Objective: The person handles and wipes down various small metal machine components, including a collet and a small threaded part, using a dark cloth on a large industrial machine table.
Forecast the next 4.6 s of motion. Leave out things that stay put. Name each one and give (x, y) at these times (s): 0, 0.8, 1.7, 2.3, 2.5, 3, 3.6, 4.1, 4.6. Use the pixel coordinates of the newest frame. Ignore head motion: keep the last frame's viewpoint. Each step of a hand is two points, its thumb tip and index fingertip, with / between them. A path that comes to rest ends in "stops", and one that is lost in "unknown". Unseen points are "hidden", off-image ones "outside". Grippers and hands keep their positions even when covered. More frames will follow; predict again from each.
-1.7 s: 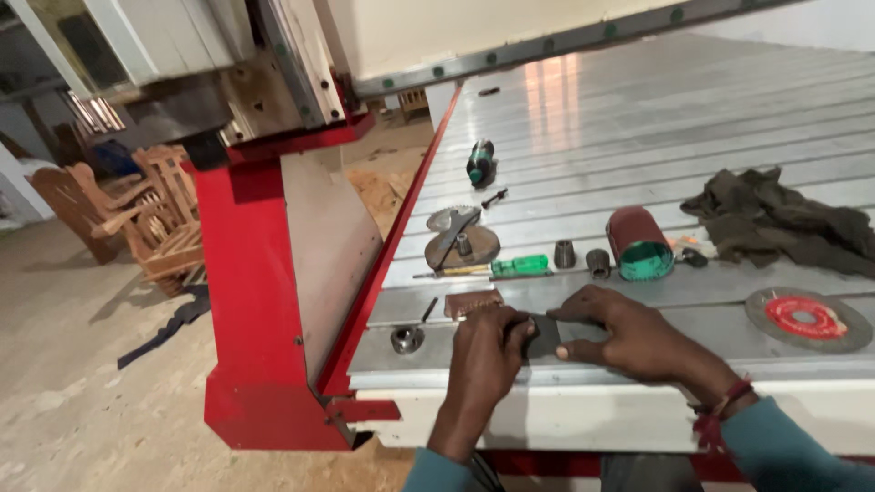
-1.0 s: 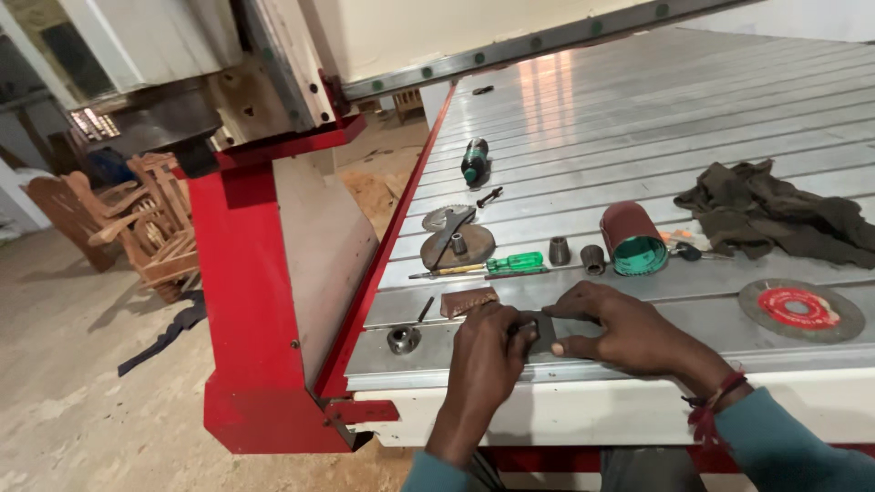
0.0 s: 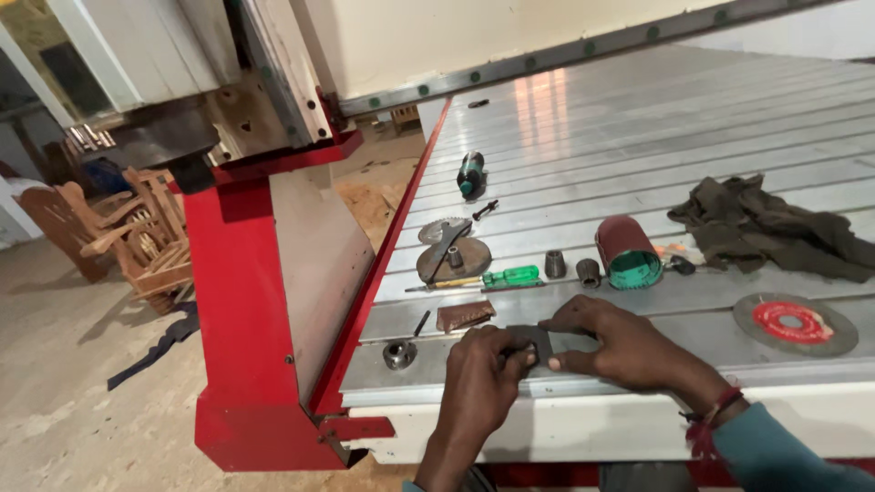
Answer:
left hand: (525, 358)/(522, 347) (524, 353)/(526, 343) (532, 358)/(535, 342) (525, 346)/(526, 331) (530, 350)/(534, 331) (520, 348)/(525, 332) (528, 345)/(525, 337) (529, 359)/(529, 346) (529, 349)/(530, 336)

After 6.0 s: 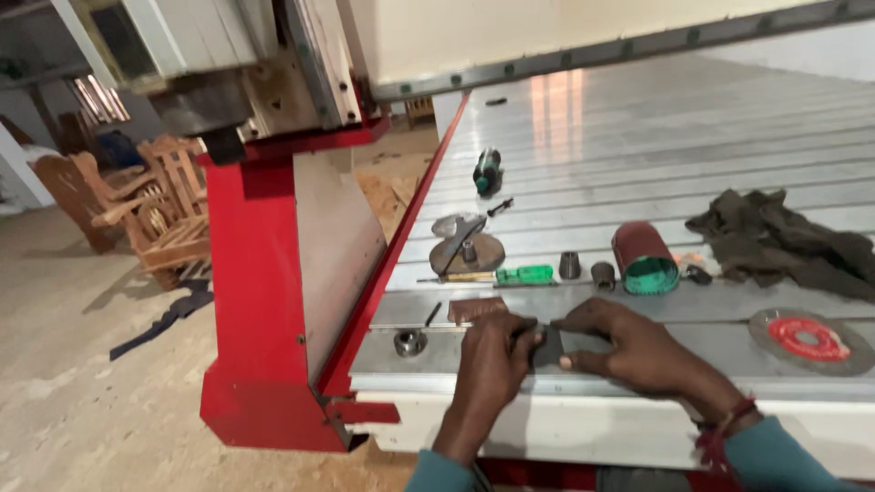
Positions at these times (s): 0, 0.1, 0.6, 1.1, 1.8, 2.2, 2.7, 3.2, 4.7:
left hand: (538, 329)/(533, 319) (540, 348)/(539, 339) (535, 342)/(532, 335) (532, 327)/(528, 321) (536, 329)/(533, 323) (538, 339)/(536, 340) (538, 337)/(539, 324) (537, 349)/(541, 335) (538, 329)/(537, 321)

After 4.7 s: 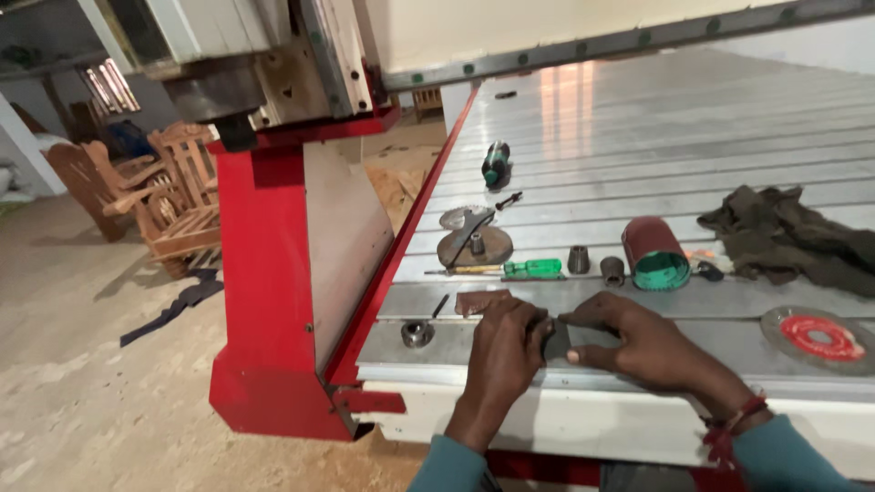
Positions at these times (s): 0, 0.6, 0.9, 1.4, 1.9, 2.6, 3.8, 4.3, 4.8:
small steel collet: (548, 324) (543, 335) (549, 343) (542, 326) (551, 338) (553, 347) (551, 341) (549, 344) (542, 338)
left hand: (546, 321)/(545, 312) (549, 339)/(546, 327) (548, 349)/(548, 332) (534, 322)/(534, 323) (547, 342)/(550, 333) (549, 350)/(557, 337) (548, 343)/(555, 331) (545, 344)/(553, 329) (539, 346)/(545, 331)

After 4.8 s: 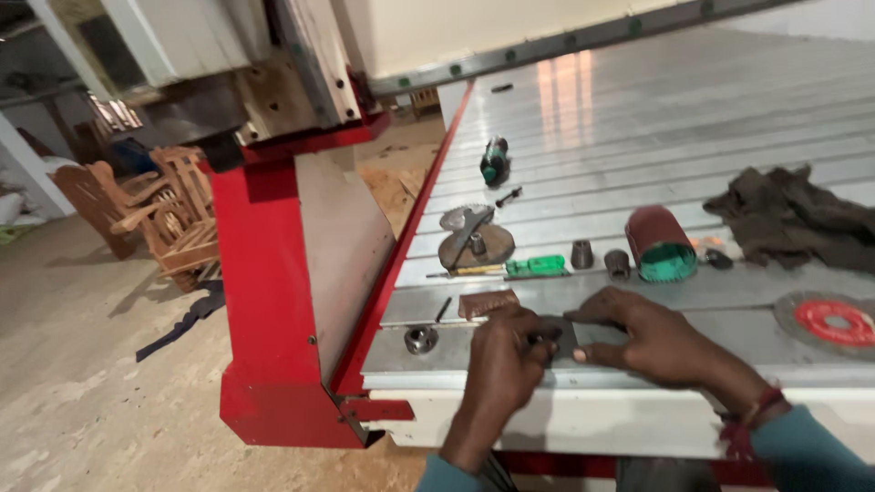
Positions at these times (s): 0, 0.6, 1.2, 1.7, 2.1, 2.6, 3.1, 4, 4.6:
left hand: (546, 350)/(552, 334) (547, 329)/(544, 318) (546, 352)/(545, 346) (544, 331)/(542, 326) (544, 329)/(543, 322) (552, 351)/(559, 338) (548, 343)/(549, 338) (550, 341)/(547, 329) (548, 354)/(548, 339)

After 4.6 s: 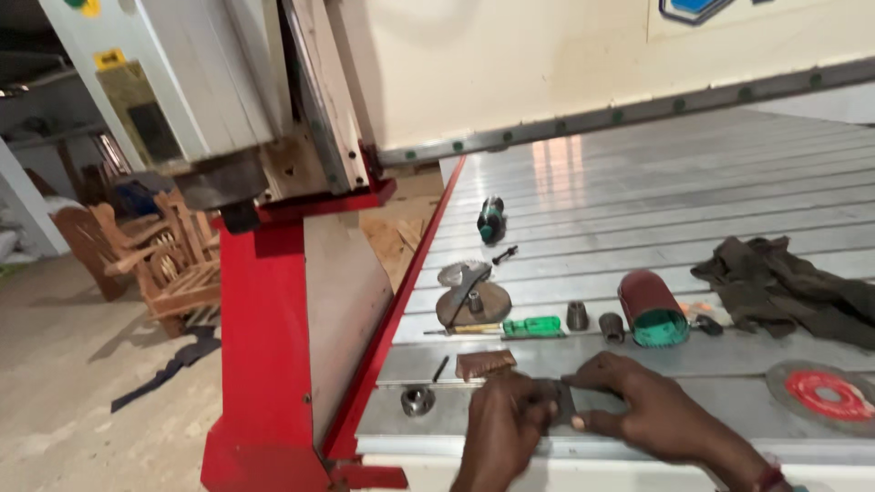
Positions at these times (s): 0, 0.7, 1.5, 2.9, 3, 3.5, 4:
left hand: (546, 410)/(546, 394) (550, 409)/(555, 396) (550, 393)/(548, 391) (546, 396)/(541, 387) (547, 391)/(543, 378) (556, 420)/(556, 406) (547, 373)/(546, 373)

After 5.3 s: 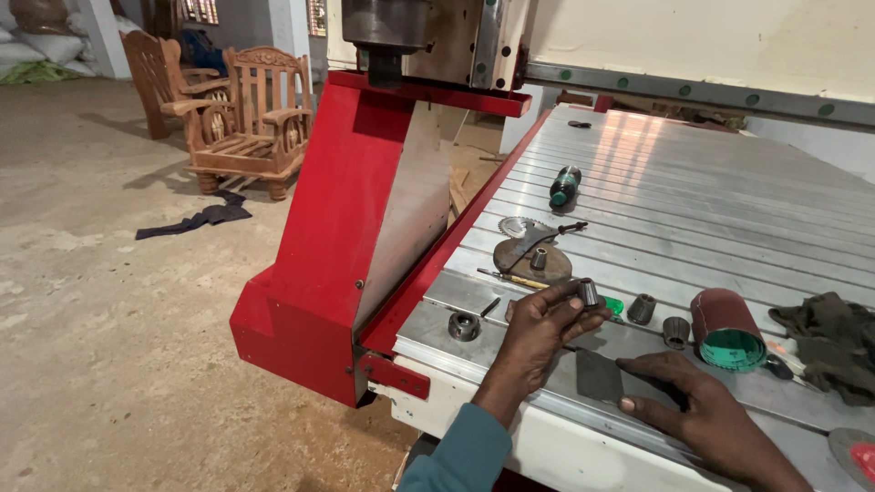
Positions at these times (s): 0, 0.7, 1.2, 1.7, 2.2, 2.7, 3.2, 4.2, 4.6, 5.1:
small steel collet: (588, 294) (601, 305) (603, 313) (598, 317) (596, 313) (595, 309) (587, 300) (596, 306) (595, 313) (596, 315)
left hand: (579, 300)/(586, 287) (599, 321)/(598, 294) (599, 334)/(599, 288) (600, 337)/(606, 294) (600, 316)/(593, 287) (597, 312)/(595, 294) (594, 317)/(589, 284) (600, 325)/(600, 297) (603, 329)/(602, 300) (610, 332)/(607, 306)

